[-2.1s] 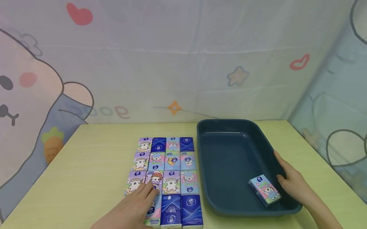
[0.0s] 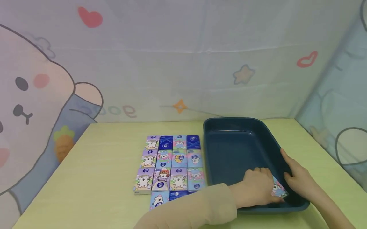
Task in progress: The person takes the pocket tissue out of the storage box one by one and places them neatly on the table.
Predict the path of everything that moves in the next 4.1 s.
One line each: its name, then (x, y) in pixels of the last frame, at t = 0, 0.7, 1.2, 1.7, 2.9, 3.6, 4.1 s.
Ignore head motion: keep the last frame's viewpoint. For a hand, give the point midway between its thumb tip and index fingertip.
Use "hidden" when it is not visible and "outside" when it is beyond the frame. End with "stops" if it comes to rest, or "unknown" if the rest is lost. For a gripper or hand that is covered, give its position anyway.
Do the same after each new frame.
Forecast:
light blue pocket tissue pack with pink cartoon: (276, 188) (277, 191) (270, 182) (235, 165) (153, 200) (138, 205) (139, 206)
left hand: (268, 183) (266, 190) (261, 186) (230, 163) (158, 194) (147, 200) (147, 202)

